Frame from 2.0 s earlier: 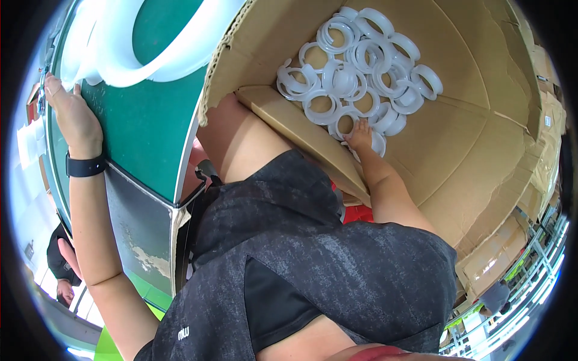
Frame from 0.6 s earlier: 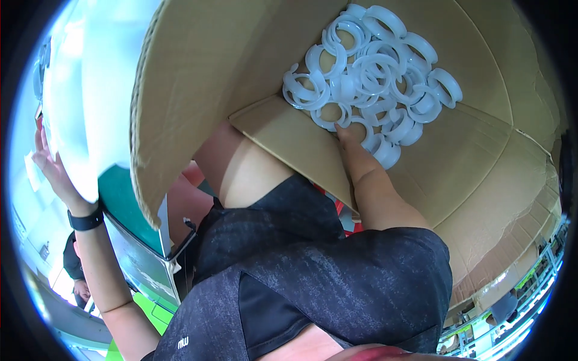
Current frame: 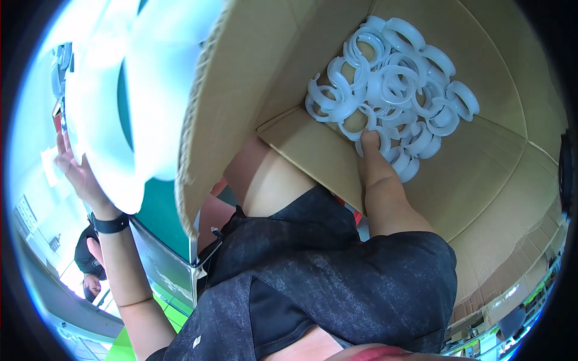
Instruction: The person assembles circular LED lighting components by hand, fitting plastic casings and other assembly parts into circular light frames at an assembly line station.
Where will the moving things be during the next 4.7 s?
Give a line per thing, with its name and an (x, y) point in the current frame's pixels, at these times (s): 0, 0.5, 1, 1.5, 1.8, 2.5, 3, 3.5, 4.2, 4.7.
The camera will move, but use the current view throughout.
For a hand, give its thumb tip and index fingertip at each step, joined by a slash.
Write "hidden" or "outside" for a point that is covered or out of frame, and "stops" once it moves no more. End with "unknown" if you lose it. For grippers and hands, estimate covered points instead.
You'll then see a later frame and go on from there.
translucent white plastic ring casing: hidden (371, 135) (386, 218) (365, 170) (368, 147) (380, 128) (354, 99) (398, 119) (346, 140) (384, 200)
translucent white plastic ring casing: hidden (413, 117) (513, 258) (426, 205) (378, 169) (413, 179) (422, 127) (408, 128) (350, 151) (381, 210)
left hand: (53, 156)/(61, 131) (60, 185)/(45, 179) (376, 248)/(359, 101) (370, 172)/(327, 110) (371, 170)/(338, 104) (361, 136)/(341, 99) (364, 102)/(331, 67) (392, 125)/(377, 108) (347, 146)/(336, 103) (318, 216)/(329, 168)
right hand: (365, 128)/(371, 134) (396, 128)/(386, 120) (487, 255)/(446, 255) (431, 178)/(442, 173) (400, 168)/(418, 143) (429, 160)/(444, 127) (439, 131)/(433, 124) (453, 135)/(430, 123) (401, 141)/(404, 141) (391, 170)/(398, 154)

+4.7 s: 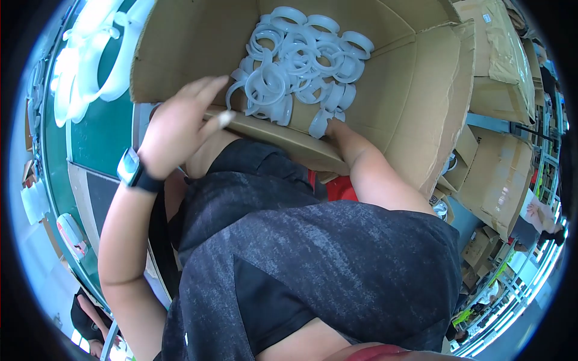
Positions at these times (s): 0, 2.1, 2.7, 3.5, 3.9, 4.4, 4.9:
translucent white plastic ring casing: hidden (249, 56) (255, 54) (257, 106) (251, 115) (253, 137) (256, 73)
translucent white plastic ring casing: hidden (319, 49) (321, 53) (303, 47) (295, 70) (276, 103) (320, 97)
left hand: (223, 117)/(217, 82) (217, 32)/(225, 52) (220, 30)/(226, 57) (258, 82)/(238, 78) (258, 94)/(236, 89) (262, 115)/(249, 100) (236, 56)/(219, 77)
right hand: (320, 133)/(321, 119) (315, 44)/(294, 38) (309, 42)/(304, 35) (309, 50)/(296, 42) (295, 67)/(292, 38) (284, 113)/(274, 98) (339, 77)/(339, 79)

